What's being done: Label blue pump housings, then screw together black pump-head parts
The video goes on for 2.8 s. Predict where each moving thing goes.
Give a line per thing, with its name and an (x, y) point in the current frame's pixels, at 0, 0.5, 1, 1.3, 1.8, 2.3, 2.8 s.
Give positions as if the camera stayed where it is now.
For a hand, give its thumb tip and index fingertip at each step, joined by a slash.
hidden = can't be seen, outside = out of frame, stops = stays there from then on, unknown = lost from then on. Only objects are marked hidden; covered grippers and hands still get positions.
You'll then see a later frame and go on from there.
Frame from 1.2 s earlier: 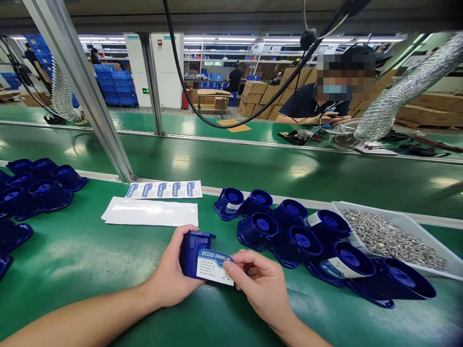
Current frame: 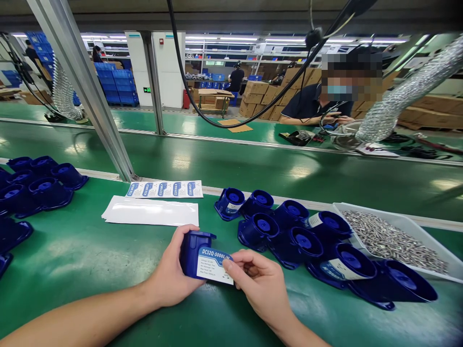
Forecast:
left hand: (212, 280)/(200, 232) (211, 279)/(200, 233) (210, 279)/(200, 232) (211, 280)/(200, 232) (211, 279)/(199, 231) (220, 286)/(200, 236) (214, 282)/(200, 235)
right hand: (224, 259)/(226, 265) (223, 258)/(225, 264) (223, 258)/(225, 264) (223, 258)/(225, 265) (223, 256)/(225, 264) (228, 254)/(229, 269) (235, 243)/(234, 243)

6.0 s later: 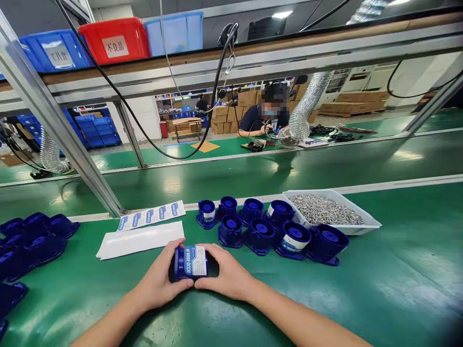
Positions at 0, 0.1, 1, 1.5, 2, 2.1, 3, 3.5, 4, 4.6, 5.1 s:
blue pump housing: (190, 262) (190, 265) (192, 270) (191, 271) (192, 272) (192, 272) (193, 272) (194, 276) (196, 279) (195, 281) (190, 281)
blue and white product label: (195, 261) (195, 264) (197, 270) (197, 274) (198, 275) (198, 274) (198, 275) (198, 281) (196, 283) (196, 285) (193, 285)
left hand: (190, 282)/(185, 241) (188, 282)/(185, 243) (194, 281)/(191, 260) (195, 282)/(189, 267) (196, 284)/(189, 268) (196, 284)/(189, 268) (198, 277)/(188, 262) (198, 261)/(193, 260) (186, 254)/(192, 254) (185, 255)/(192, 256) (182, 247)/(188, 246)
right hand: (196, 290)/(194, 246) (196, 290)/(194, 249) (196, 288)/(193, 253) (195, 289)/(192, 258) (197, 291)/(193, 259) (197, 290)/(194, 259) (196, 286)/(194, 262) (197, 269)/(199, 271) (192, 302)/(191, 269) (191, 266)/(194, 270) (203, 322)/(182, 255)

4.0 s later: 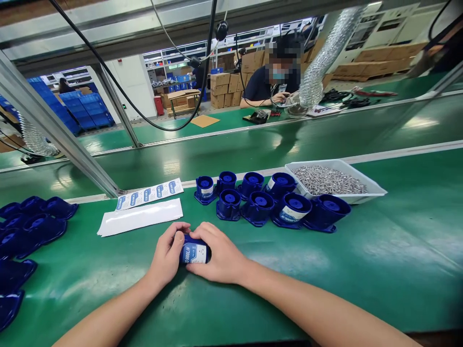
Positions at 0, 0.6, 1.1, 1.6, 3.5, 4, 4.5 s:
blue pump housing: (194, 251) (193, 252) (188, 252) (189, 228) hidden hidden (190, 253)
blue and white product label: (194, 254) (194, 255) (190, 255) (193, 230) hidden hidden (189, 260)
left hand: (183, 229)/(189, 228) (182, 229)/(190, 230) (178, 222)/(185, 221) (181, 236)/(181, 210) unknown
right hand: (190, 270)/(189, 242) (188, 239)/(192, 243) (201, 285)/(179, 230) (190, 256)/(191, 213) unknown

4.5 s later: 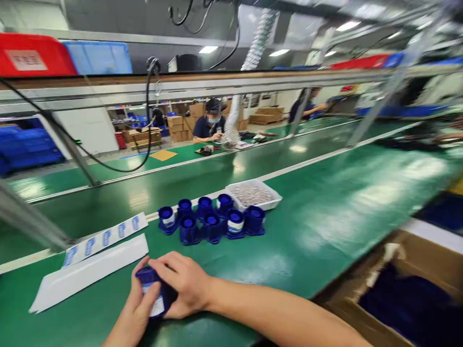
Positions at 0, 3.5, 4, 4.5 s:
blue pump housing: (154, 292) hidden hidden (188, 262)
right hand: (152, 316)/(145, 262) (372, 324)/(368, 319) (223, 217)/(213, 197) (232, 230)/(225, 208)

